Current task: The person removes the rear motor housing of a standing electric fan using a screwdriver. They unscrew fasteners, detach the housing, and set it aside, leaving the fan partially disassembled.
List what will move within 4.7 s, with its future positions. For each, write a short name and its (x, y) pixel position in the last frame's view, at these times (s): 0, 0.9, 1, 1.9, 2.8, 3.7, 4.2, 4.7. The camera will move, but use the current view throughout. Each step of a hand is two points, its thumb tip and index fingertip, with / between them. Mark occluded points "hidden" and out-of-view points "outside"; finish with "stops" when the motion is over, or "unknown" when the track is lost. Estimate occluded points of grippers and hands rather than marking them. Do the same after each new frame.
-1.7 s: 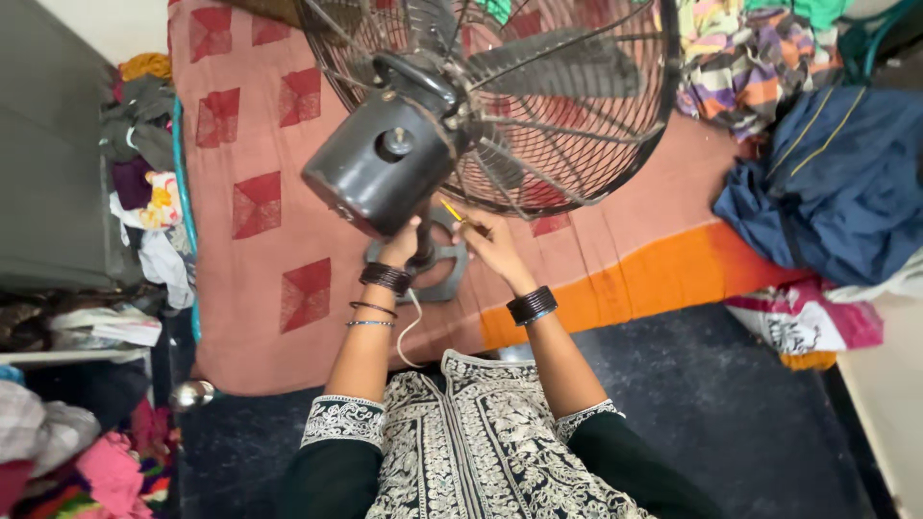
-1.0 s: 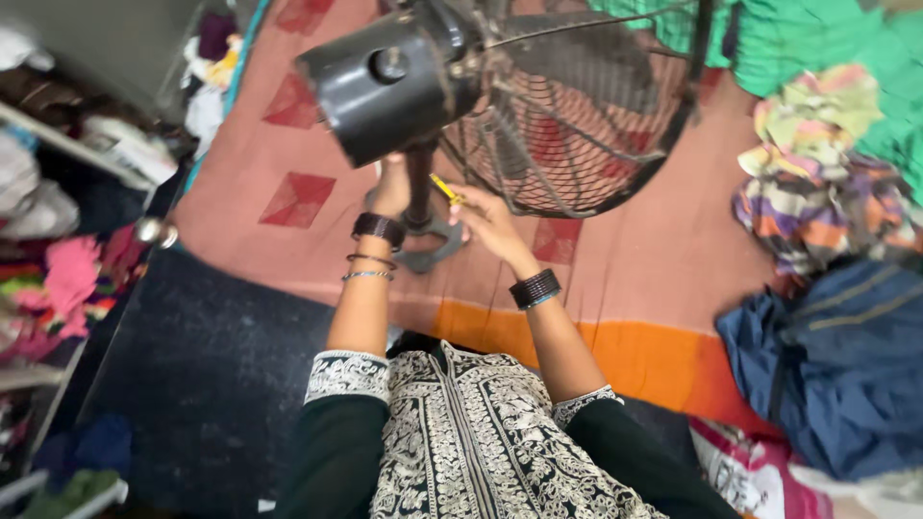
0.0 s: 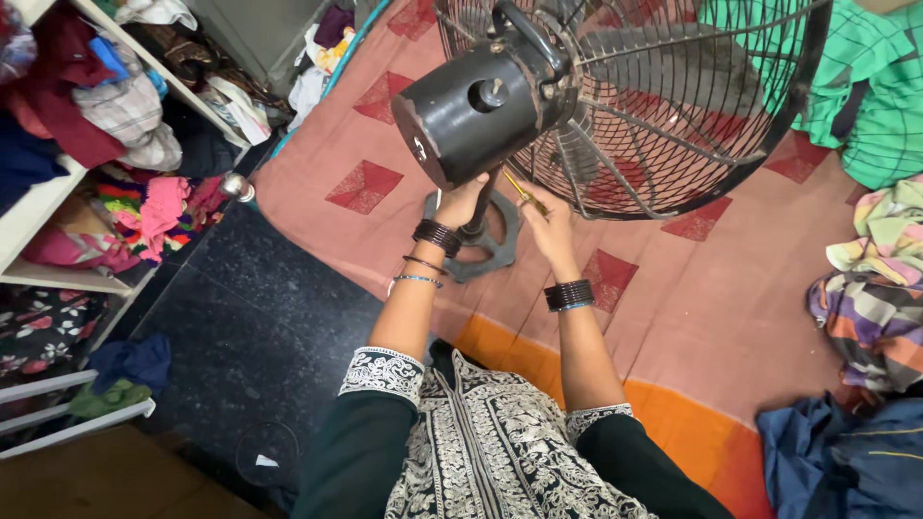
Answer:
black pedestal fan: (565, 101) (551, 110) (553, 113) (515, 81) (516, 63) stops
left hand: (487, 171)/(486, 166) (483, 169)/(487, 166) (483, 172)/(486, 173) (474, 178)/(462, 174) (481, 175)/(461, 155) stops
right hand: (523, 204)/(520, 184) (524, 217)/(513, 197) (522, 217)/(511, 198) (547, 180)/(530, 184) (527, 192)/(516, 200) (527, 191)/(515, 198) (525, 186)/(517, 193) (524, 179)/(517, 185)

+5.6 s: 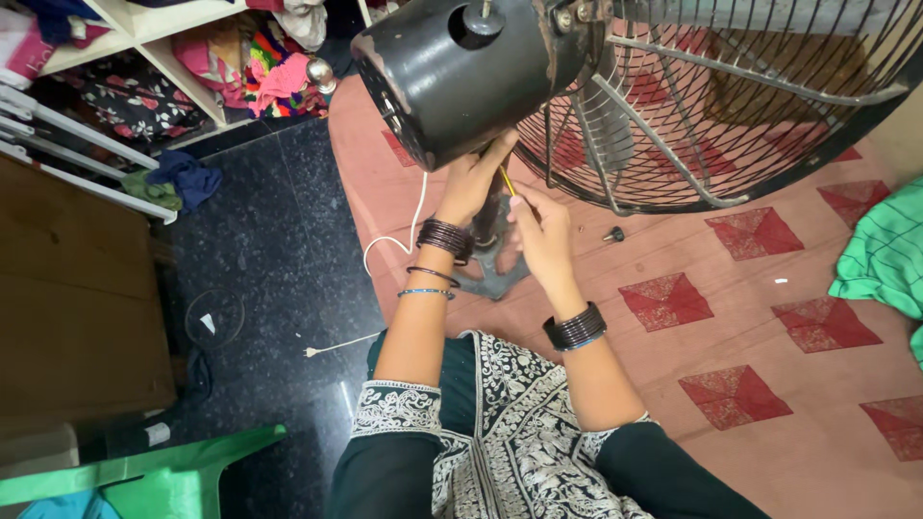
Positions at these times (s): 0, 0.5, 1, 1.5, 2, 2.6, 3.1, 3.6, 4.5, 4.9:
yellow screwdriver: (515, 193) (510, 192) (507, 181) (518, 216) (507, 197) (516, 196) (513, 195) (491, 205) (512, 202) (508, 203)
left hand: (509, 141)/(509, 147) (505, 140)/(508, 141) (503, 137)/(506, 148) (499, 138)/(501, 157) (501, 139)/(507, 140) (498, 141)/(505, 138) (496, 150)/(505, 145) (494, 154)/(503, 149) (489, 166)/(495, 175) (485, 168)/(498, 165)
right hand: (515, 198)/(512, 181) (507, 204)/(509, 186) (507, 210)/(508, 193) (518, 197)/(507, 193) (500, 201)/(501, 184) (500, 195)/(506, 186) (494, 174)/(504, 171) stops

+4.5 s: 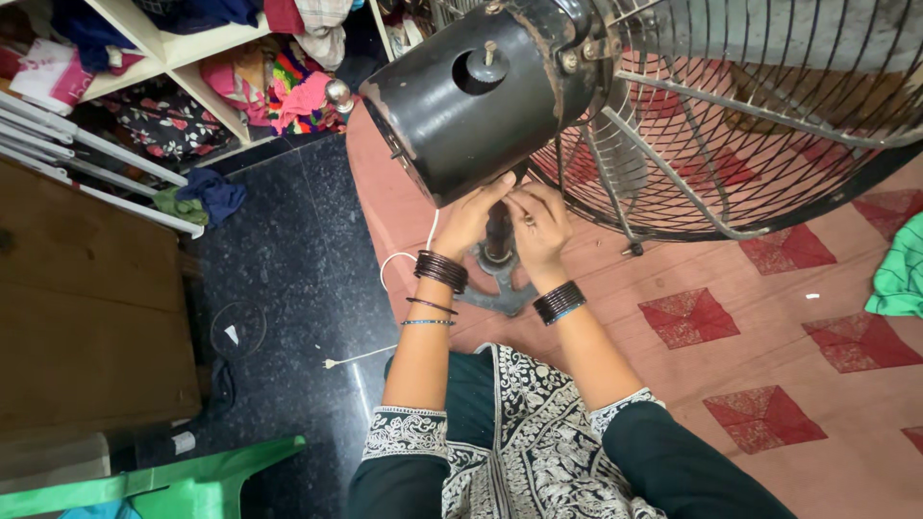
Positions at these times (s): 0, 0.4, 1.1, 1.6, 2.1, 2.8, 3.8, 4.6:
black pedestal fan: (597, 108) (595, 106) (588, 96) (585, 105) (585, 105) (585, 105) (556, 95) (560, 80)
yellow screwdriver: (528, 219) (523, 220) (537, 239) (644, 252) (639, 245) (569, 233) hidden hidden
left hand: (504, 182)/(511, 190) (501, 184)/(513, 180) (503, 173)/(508, 169) (546, 199)/(494, 169) (598, 274)/(594, 249) (534, 224)/(494, 206) (495, 212)/(473, 217) (504, 205)/(499, 197)
right hand: (513, 197)/(517, 191) (512, 195)/(516, 192) (522, 226)/(529, 222) (616, 246)/(623, 244) (620, 245)/(626, 241) (559, 230)/(566, 222) (492, 236)/(487, 211) (478, 217)/(491, 202)

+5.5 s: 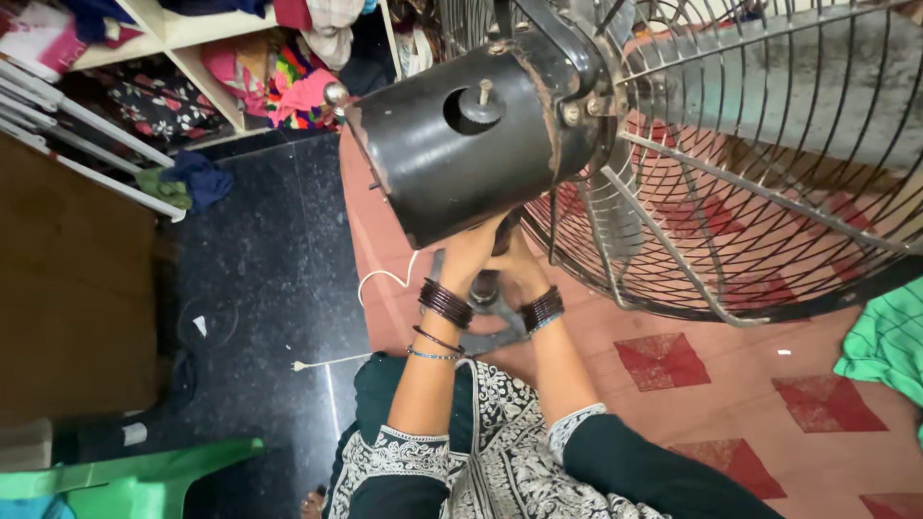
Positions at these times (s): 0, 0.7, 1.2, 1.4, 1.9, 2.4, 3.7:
left hand: (503, 217)/(500, 206) (506, 217)/(503, 203) (491, 203)/(487, 196) (511, 199)/(507, 193) (501, 196)/(504, 184) (499, 185)/(499, 167) (498, 185)/(505, 172)
right hand: (478, 263)/(482, 220) (472, 253)/(493, 230) (463, 253)/(469, 221) (470, 236)/(483, 220) (478, 258)/(502, 221) (513, 269)/(514, 239) (507, 264)/(509, 228)

